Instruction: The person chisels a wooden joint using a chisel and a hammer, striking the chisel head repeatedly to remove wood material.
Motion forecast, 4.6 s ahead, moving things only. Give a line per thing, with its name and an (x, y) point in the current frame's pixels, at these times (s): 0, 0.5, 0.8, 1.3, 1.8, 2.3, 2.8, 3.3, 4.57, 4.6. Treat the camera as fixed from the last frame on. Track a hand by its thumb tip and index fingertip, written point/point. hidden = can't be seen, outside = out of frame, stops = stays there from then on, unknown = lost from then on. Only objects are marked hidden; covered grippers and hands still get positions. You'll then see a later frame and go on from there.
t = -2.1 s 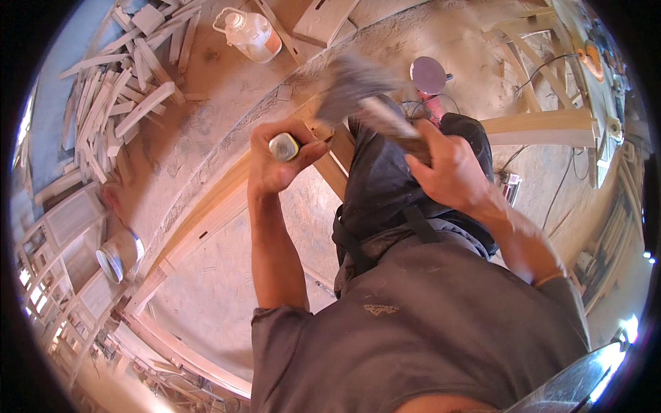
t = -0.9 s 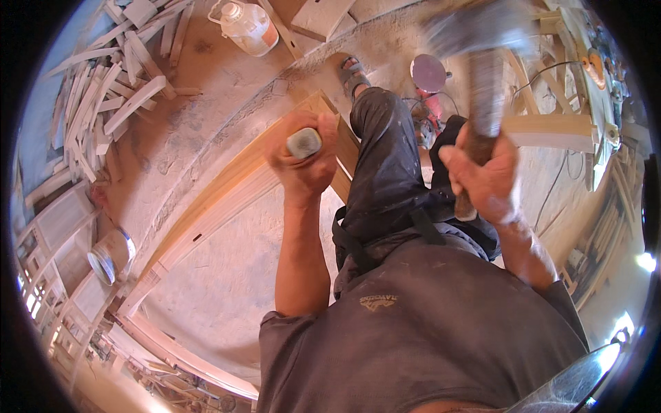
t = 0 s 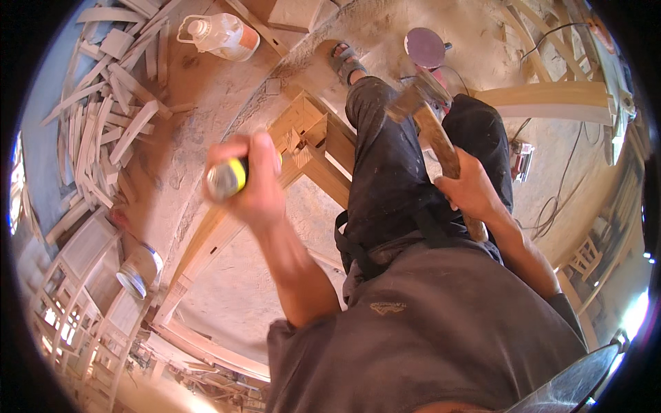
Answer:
yellow and black handled chisel: (238, 173) (225, 145) (246, 139) (280, 139) (338, 169) (337, 161) (213, 202) (224, 185) (232, 191) (223, 200)
wooden-handled hatchet hammer: (441, 147) (443, 135) (437, 131) (438, 132) (438, 133) (438, 135) (437, 133) (438, 133) (337, 140) (348, 137)
left hand: (252, 129)/(243, 144) (254, 137)/(240, 143) (269, 136)/(250, 144) (293, 142)/(278, 140) (334, 169)/(327, 145) (338, 155)/(323, 131) (193, 195)/(186, 184) (208, 170)/(205, 168) (239, 165)/(241, 173) (238, 166)/(240, 175)
right hand: (439, 177)/(440, 161) (441, 163)/(444, 153) (437, 161)/(437, 150) (437, 162)/(438, 153) (434, 164)/(438, 157) (432, 164)/(439, 159) (433, 163)/(438, 158) (434, 164)/(439, 158) (391, 171)/(393, 142) (402, 174)/(405, 146)

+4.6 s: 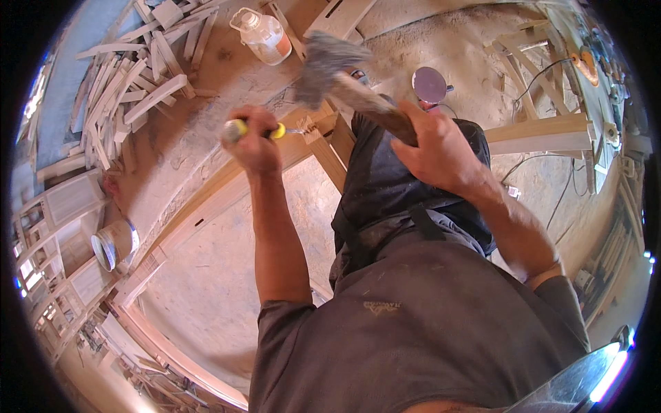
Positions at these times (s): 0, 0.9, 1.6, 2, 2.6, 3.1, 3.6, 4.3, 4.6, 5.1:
yellow and black handled chisel: (250, 130) (262, 123) (294, 120) (312, 119) (264, 107) (235, 113) (258, 107) (252, 96) (268, 84) (289, 92)
wooden-handled hatchet hammer: (367, 102) (424, 163) (360, 123) hidden hidden (450, 130) (436, 127) (437, 124) (432, 85) (418, 24)
left hand: (274, 106)/(272, 114) (258, 102)/(253, 107) (327, 110)/(320, 113) (332, 106)/(321, 122) (294, 91)/(287, 104) (245, 106)/(232, 98) (252, 86)/(247, 94) (272, 74)/(266, 84) (291, 69)/(282, 80) (323, 80)/(312, 94)
right hand: (404, 140)/(408, 117) (431, 193)/(435, 181) (410, 133)/(410, 125) unknown

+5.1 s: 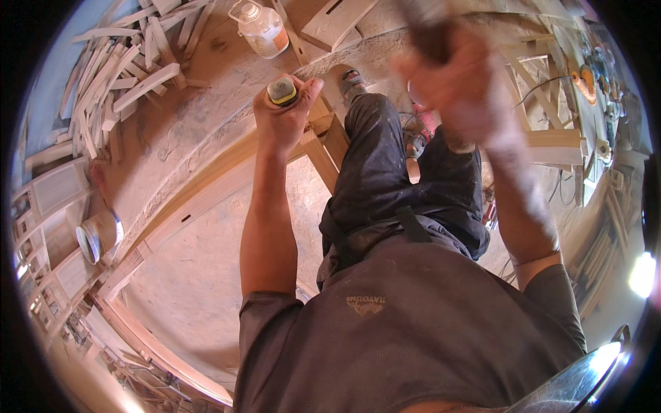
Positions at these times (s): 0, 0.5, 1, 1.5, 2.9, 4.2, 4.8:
yellow and black handled chisel: (283, 94) (282, 99) (279, 108) (222, 131) (247, 123) (277, 128) (258, 129)
wooden-handled hatchet hammer: (429, 36) (371, 41) (361, 61) (442, 157) (428, 141) (432, 131) (423, 144)
left hand: (319, 82)/(307, 97) (315, 88)/(302, 105) (311, 94)/(301, 109) (220, 104)/(219, 119) (266, 99)/(255, 111) (288, 110)/(285, 122) (258, 109)/(249, 115)
right hand: (415, 60)/(417, 44) (386, 85)/(398, 47) (387, 108)/(392, 83) (433, 178)/(439, 174) (422, 173)/(424, 163) (428, 161)/(431, 149) (418, 176)/(423, 161)

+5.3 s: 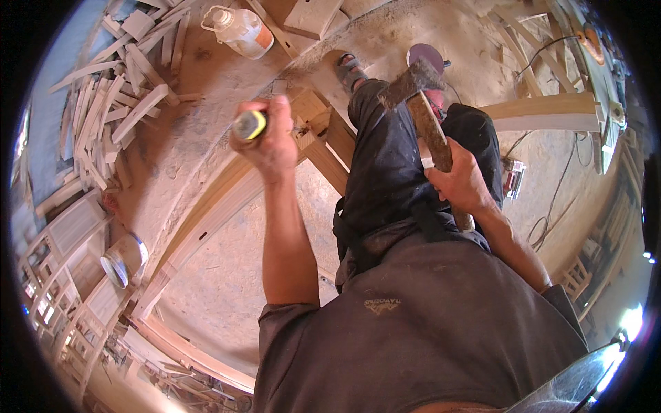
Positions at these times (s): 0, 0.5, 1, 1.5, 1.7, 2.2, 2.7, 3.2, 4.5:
yellow and black handled chisel: (255, 125) (302, 135) (193, 175) (222, 147) (226, 133) (230, 117) (262, 66) (253, 88) (224, 135)
wooden-handled hatchet hammer: (433, 134) (382, 136) (444, 134) (421, 119) (417, 122) (416, 122) outside (303, 46) (430, 118)
left hand: (279, 101)/(275, 110) (327, 117)/(320, 118) (209, 145)/(201, 161) (234, 121)/(227, 135) (245, 108)/(238, 118) (252, 94)/(248, 106) (285, 56)/(283, 75) (280, 74)/(273, 88) (237, 99)/(234, 118)
right hand: (431, 168)/(433, 148) (422, 155)/(422, 141) (440, 168)/(440, 156) (418, 154)/(418, 139) (416, 159)/(414, 139) (415, 157)/(414, 142) outside/(411, 10) (354, 81)/(351, 52) (426, 151)/(430, 141)

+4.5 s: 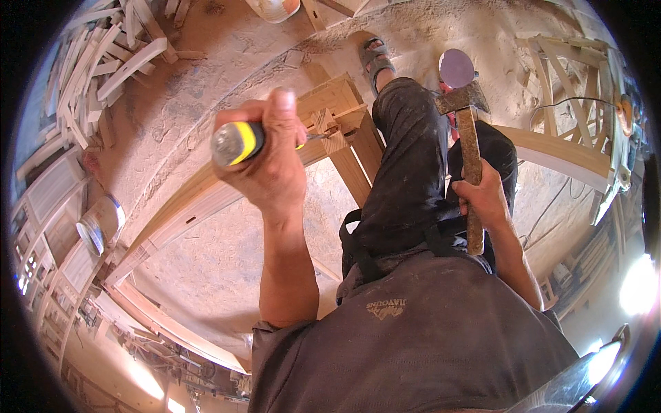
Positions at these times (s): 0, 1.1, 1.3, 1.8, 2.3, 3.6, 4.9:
yellow and black handled chisel: (254, 141) (344, 128) (337, 142) (332, 138) (266, 103) (324, 96) (264, 133)
wooden-handled hatchet hammer: (470, 150) (465, 179) hidden (632, 255) (473, 157) (581, 130) (467, 158)
left hand: (282, 93)/(271, 117) (388, 128)/(365, 134) (383, 156)/(359, 152) (380, 151)/(356, 146) (300, 78)/(293, 92) (360, 88)/(346, 106) (304, 109)/(291, 121)
right hand: (457, 183)/(462, 172) (475, 222)/(496, 194) unknown

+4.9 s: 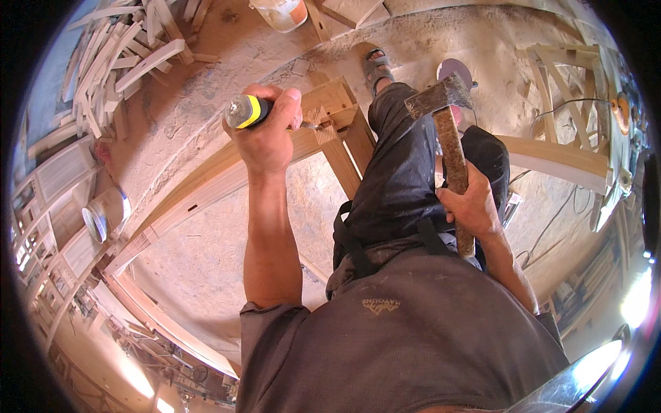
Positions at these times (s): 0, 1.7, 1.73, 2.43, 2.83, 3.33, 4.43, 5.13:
yellow and black handled chisel: (258, 113) (310, 111) (310, 112) (294, 103) (268, 131) (234, 114) (268, 79) (306, 124)
wooden-handled hatchet hammer: (451, 150) hidden hidden (424, 141) (438, 147) (416, 145) (433, 115) (367, 131)
left hand: (292, 95)/(281, 104) (341, 105)/(328, 118) (342, 106)/(330, 119) (333, 95)/(326, 101) (303, 106)/(293, 115) (234, 89)/(225, 96) (305, 62)/(295, 71) (342, 103)/(333, 104)
right hand: (442, 191)/(446, 173) (572, 158)/(566, 148) (507, 162)/(515, 144) (428, 189)/(437, 153) (432, 184)/(435, 169) (413, 184)/(420, 169) (422, 156)/(431, 138) (424, 162)/(423, 140)

